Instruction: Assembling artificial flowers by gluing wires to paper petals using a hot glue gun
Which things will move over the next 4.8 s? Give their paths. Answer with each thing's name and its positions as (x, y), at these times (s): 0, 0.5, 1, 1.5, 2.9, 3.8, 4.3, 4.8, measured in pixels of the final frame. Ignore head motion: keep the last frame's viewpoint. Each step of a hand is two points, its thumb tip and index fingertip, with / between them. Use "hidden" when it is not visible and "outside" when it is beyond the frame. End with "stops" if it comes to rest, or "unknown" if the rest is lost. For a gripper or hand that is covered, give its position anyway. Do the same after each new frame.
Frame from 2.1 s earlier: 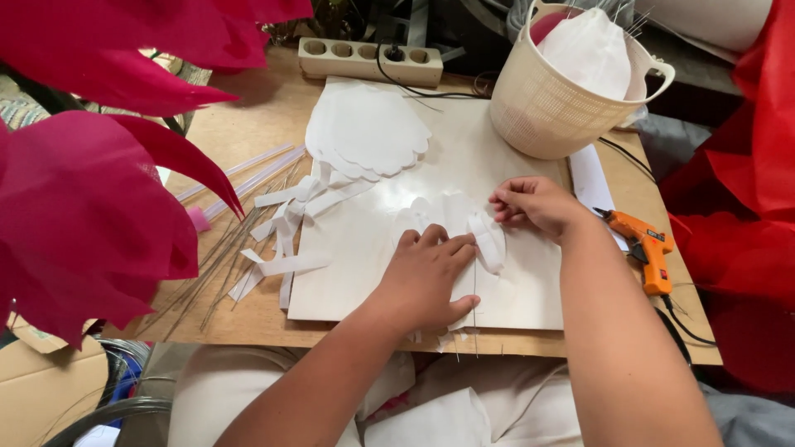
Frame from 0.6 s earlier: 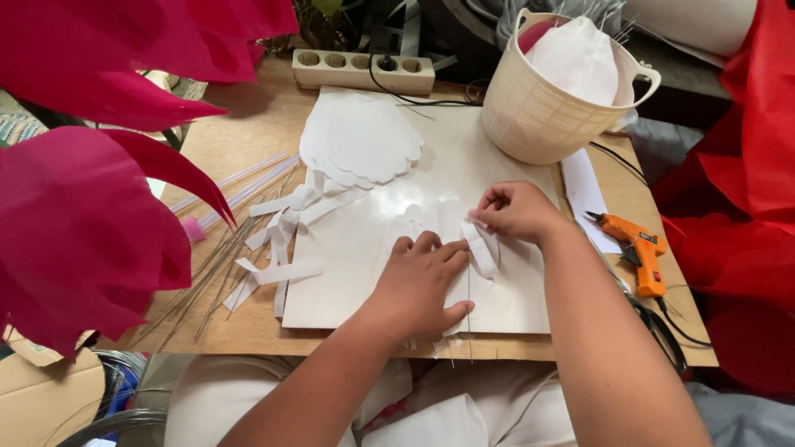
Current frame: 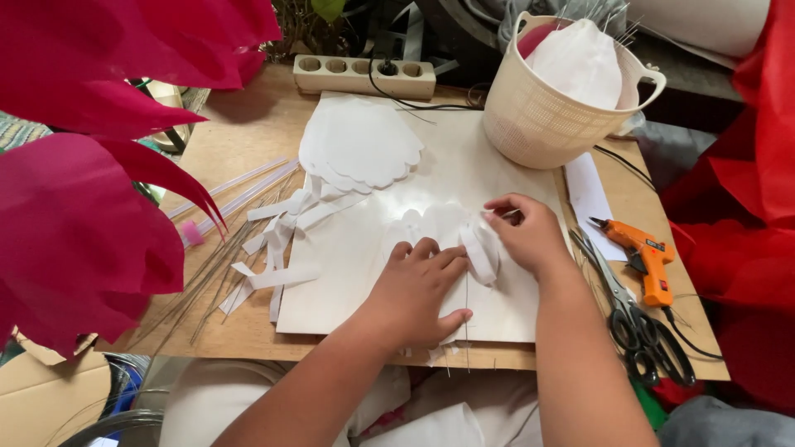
white paper petal with wires and strips: (457, 246) (451, 246) (447, 246) (446, 247) (455, 286) (458, 285) (459, 285) (455, 293)
left hand: (465, 312)/(465, 266) (463, 313)/(464, 265) (462, 312)/(462, 267) (465, 313)/(465, 265) (438, 281)/(430, 250) (437, 286)/(434, 245) (439, 281)/(434, 247) (440, 279)/(432, 250)
right hand: (486, 218)/(486, 207) (473, 214)/(471, 215) (466, 215)/(464, 217) (472, 215)/(467, 219) (544, 275)/(537, 302) (514, 243)/(516, 239) (581, 226)/(567, 226) unknown

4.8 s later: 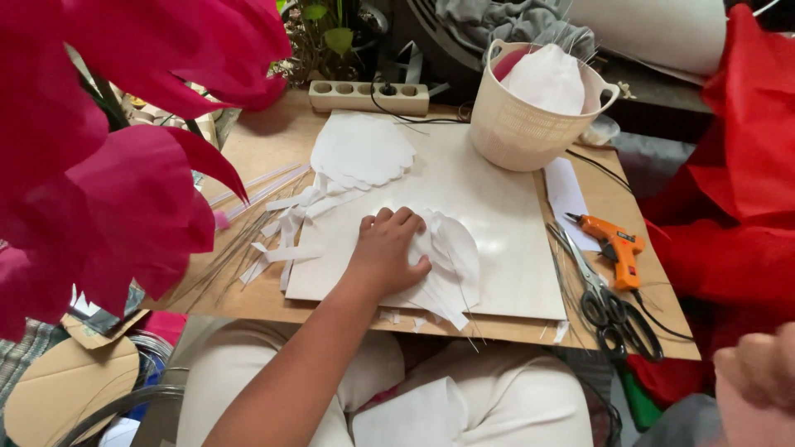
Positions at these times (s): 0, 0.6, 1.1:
white paper petal with wires and strips: (439, 267) (442, 272) (437, 310)
left hand: (428, 259)/(421, 234) (430, 246)/(425, 220) outside/(572, 427)

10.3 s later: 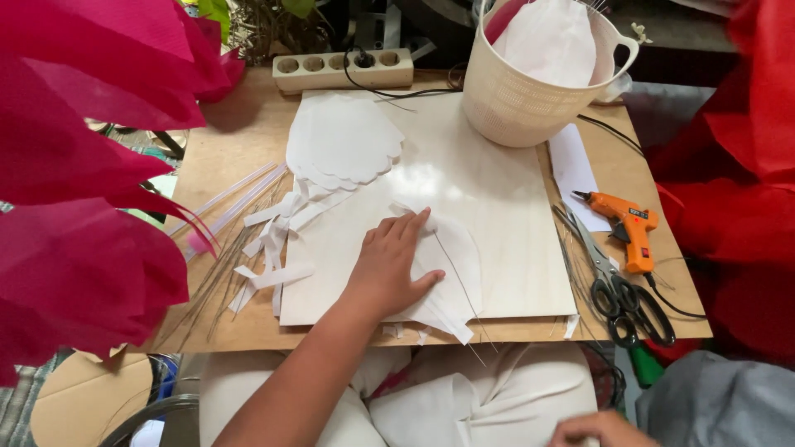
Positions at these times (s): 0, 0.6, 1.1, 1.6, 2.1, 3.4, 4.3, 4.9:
white paper petal with wires and strips: (443, 269) (431, 275) stops
left hand: (441, 275)/(425, 211) (432, 233)/(432, 207) (433, 229)/(432, 192) (422, 217)/(410, 183) (426, 234)/(425, 185) (427, 239)/(433, 201) (430, 238)/(420, 211) (431, 238)/(438, 205)
right hand: outside (467, 314)/(460, 277) (466, 313)/(459, 284) (465, 316)/(457, 285) (474, 247)/(471, 228) (459, 223)/(460, 215) (460, 168)/(461, 167) (461, 249)/(454, 241)

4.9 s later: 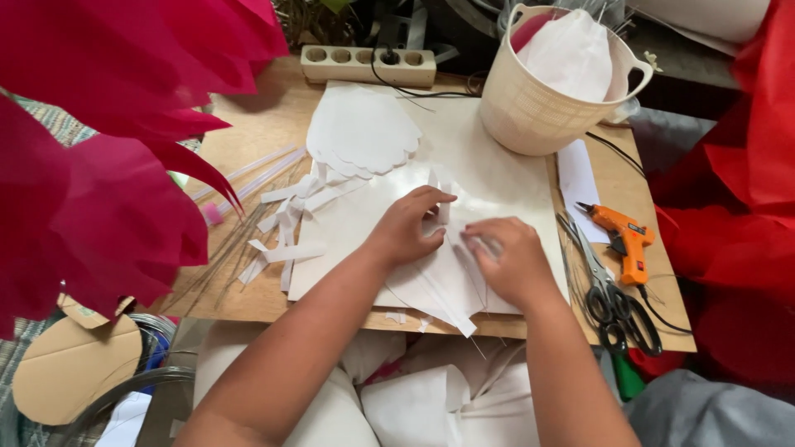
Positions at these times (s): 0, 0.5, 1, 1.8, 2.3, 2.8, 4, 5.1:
orange hot glue gun: (626, 231) (626, 231) (626, 231) (625, 230) (632, 228) (631, 211) (496, 234) (500, 239)
left hand: (442, 232)/(452, 201) (455, 243)/(455, 203) (460, 252)/(457, 204) (460, 255)/(456, 202) (461, 255)/(456, 201) (460, 257)/(455, 199) stops
right hand: (470, 245)/(464, 237) (463, 274)/(458, 259) (465, 286)/(461, 261) (640, 249)/(654, 237) (635, 253)/(637, 265) (612, 255)/(618, 240) (495, 246)/(499, 268) (496, 250)/(510, 276)

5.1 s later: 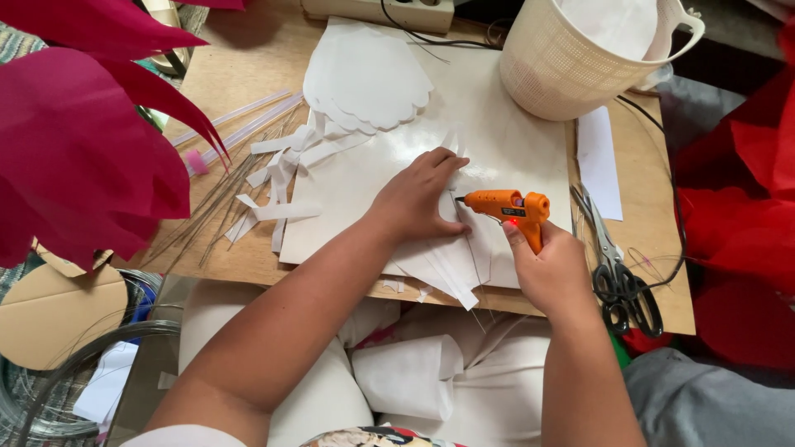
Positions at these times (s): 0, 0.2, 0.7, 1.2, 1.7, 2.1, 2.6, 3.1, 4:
right hand: (509, 220)/(520, 249) (513, 225)/(523, 251) (505, 231)/(521, 256) (510, 227)/(531, 259) (503, 224)/(525, 257) (502, 224)/(523, 255) (509, 229)/(528, 256) stops

